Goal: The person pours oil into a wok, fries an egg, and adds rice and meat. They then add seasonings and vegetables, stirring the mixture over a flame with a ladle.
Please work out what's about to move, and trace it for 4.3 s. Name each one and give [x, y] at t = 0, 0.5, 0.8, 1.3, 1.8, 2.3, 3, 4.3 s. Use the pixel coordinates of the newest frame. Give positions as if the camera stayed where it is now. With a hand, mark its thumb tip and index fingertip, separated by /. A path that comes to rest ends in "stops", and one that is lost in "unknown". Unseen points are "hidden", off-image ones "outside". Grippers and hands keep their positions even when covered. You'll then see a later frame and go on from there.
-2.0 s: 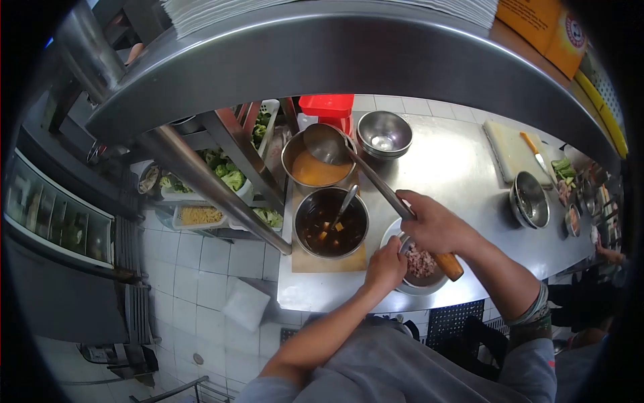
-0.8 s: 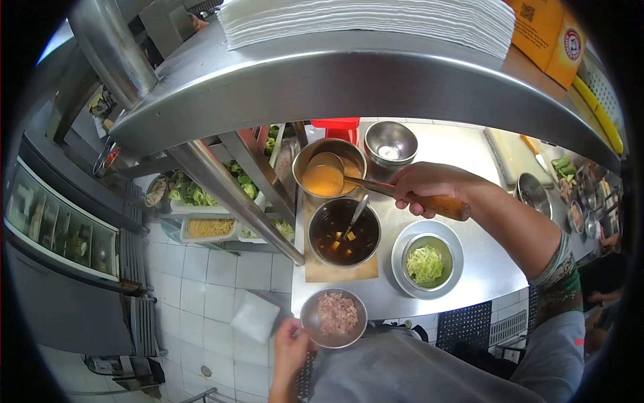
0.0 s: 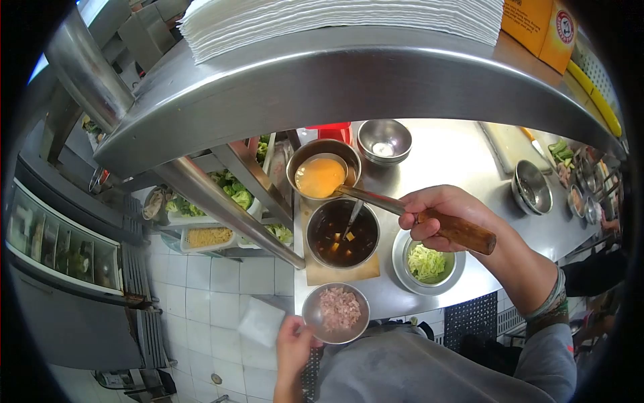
steel ladle with wooden handle: [387, 204] [385, 202] [368, 195] [353, 182] [370, 203] [378, 209] [368, 204] [397, 213]
small steel bowl for diced meat: [336, 312] [338, 312] [335, 313] [325, 316] [323, 317] [328, 311] [323, 304] [338, 236]
left hand: [313, 325]/[309, 325] [314, 324]/[310, 324] [311, 325]/[307, 326] [302, 329]/[300, 329] [301, 330]/[298, 331] [304, 325]/[301, 325] [301, 320]/[299, 319] [318, 257]/[313, 260]
right hand: [412, 208]/[412, 210] [405, 209]/[404, 211] [383, 189]/[383, 194] [368, 163]/[355, 173] [390, 205]/[388, 212] [407, 218]/[400, 219] [381, 206]/[380, 214] [434, 208]/[427, 224]

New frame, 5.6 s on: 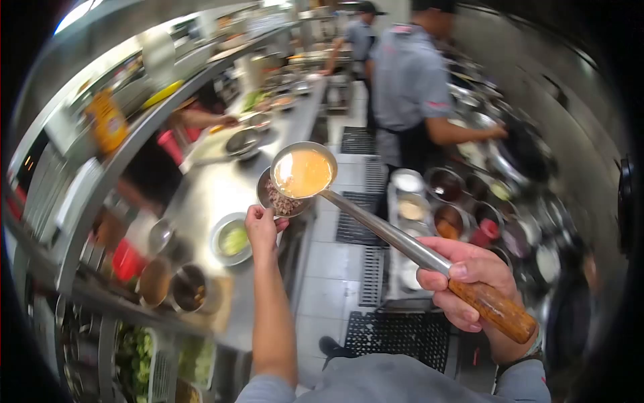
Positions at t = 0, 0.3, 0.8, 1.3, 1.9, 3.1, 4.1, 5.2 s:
steel ladle with wooden handle: [392, 236] [578, 284] hidden [577, 349] [569, 353] hidden hidden [572, 348]
small steel bowl for diced meat: [282, 198] [498, 214] [579, 280] [551, 302] [520, 320] [530, 325] [524, 325] [506, 317]
left hand: [271, 207]/[268, 211] [486, 215]/[483, 215] [571, 278]/[570, 274] [543, 296]/[541, 296] [510, 313]/[508, 314] [520, 321]/[522, 321] [510, 325]/[512, 321] [491, 317]/[490, 315]
right hand: [463, 267]/[417, 248] [591, 324]/[577, 297] unknown

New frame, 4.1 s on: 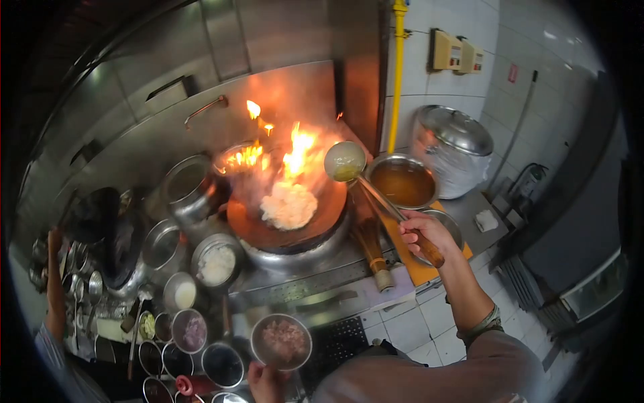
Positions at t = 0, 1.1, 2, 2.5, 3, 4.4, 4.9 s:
steel ladle with wooden handle: [384, 203] [320, 215] [312, 225] [339, 212] [324, 203] [341, 209] [353, 193]
small steel bowl for diced meat: [281, 342] [274, 353] [269, 354] [272, 323] [267, 306] [249, 239] [272, 190]
left hand: [280, 369]/[276, 368] [275, 379]/[273, 381] [264, 375]/[263, 378] [268, 347]/[269, 352] [264, 330]/[264, 334] [242, 265]/[241, 268] [262, 198]/[260, 193]
right hand: [406, 224]/[399, 213] [333, 238]/[329, 224] [332, 248]/[324, 238] [363, 231]/[354, 218] [347, 225]/[341, 211] [378, 231]/[364, 211] [404, 217]/[385, 200]

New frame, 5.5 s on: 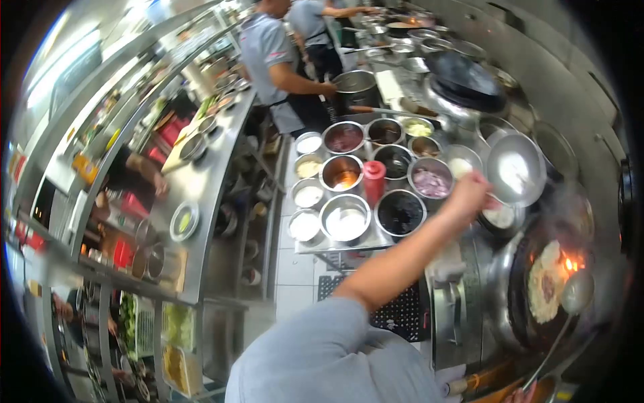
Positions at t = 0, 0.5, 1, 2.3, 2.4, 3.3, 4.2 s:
steel ladle with wooden handle: [554, 346] hidden hidden [558, 357] [559, 351] [539, 329] [553, 349]
small steel bowl for diced meat: [514, 170] hidden hidden [577, 253] [570, 239] [198, 188] hidden

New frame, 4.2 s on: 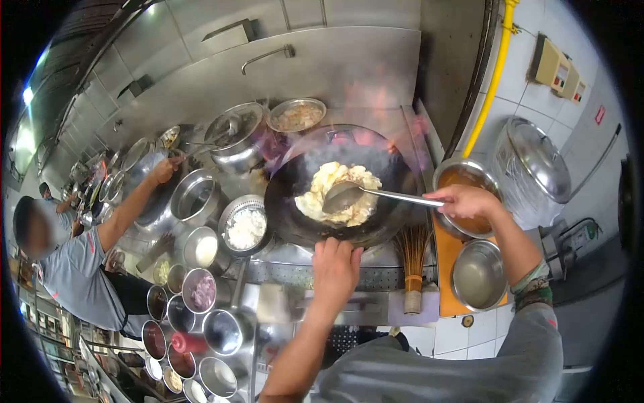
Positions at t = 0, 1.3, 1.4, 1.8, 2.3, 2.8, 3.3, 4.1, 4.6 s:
steel ladle with wooden handle: [404, 197] [372, 205] [369, 214] [360, 199] [401, 201] [392, 217] [392, 196] [362, 239] [362, 239]
steel bowl for white rice: [245, 228] [245, 228] [245, 228] [245, 228] [245, 228] [246, 229] [237, 246] outside outside
left hand: [357, 253]/[350, 254] [333, 338]/[334, 330] [338, 342]/[337, 336] [360, 327]/[359, 323] [243, 270]/[241, 269] [242, 249]/[242, 250] [232, 274]/[232, 272] outside outside
right hand: [440, 210]/[424, 196] [383, 239]/[381, 215] [387, 240]/[381, 214] [387, 228]/[370, 203] [433, 227]/[416, 202] [421, 242]/[405, 218] [424, 231]/[409, 206] [227, 381]/[219, 368] [193, 388]/[191, 385]

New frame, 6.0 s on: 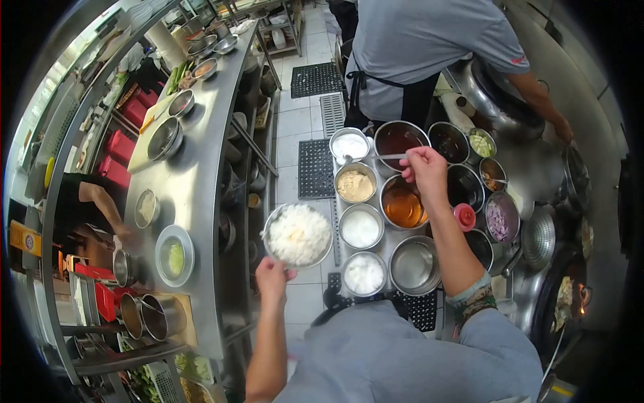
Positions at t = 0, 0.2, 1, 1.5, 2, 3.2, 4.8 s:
steel ladle with wooden handle: [558, 348] [558, 348] [558, 348] [558, 348] [558, 348] [559, 391] hidden
steel bowl for white rice: [298, 235] [313, 217] [311, 236] [301, 255] [317, 271] [571, 311] [168, 180]
small metal seasoning spoon: [376, 157] [375, 177] [375, 202] [380, 226] [374, 229] hidden [376, 243]
left hand: [284, 261]/[283, 264] [297, 242]/[295, 245] [295, 258]/[291, 264] [282, 276]/[280, 281] [294, 284]/[290, 290] [568, 304]/[569, 302] unknown
right hand: [410, 152]/[407, 153] [396, 172]/[396, 172] [407, 199]/[405, 202] [404, 226]/[403, 227] [397, 232]/[399, 231] outside unknown

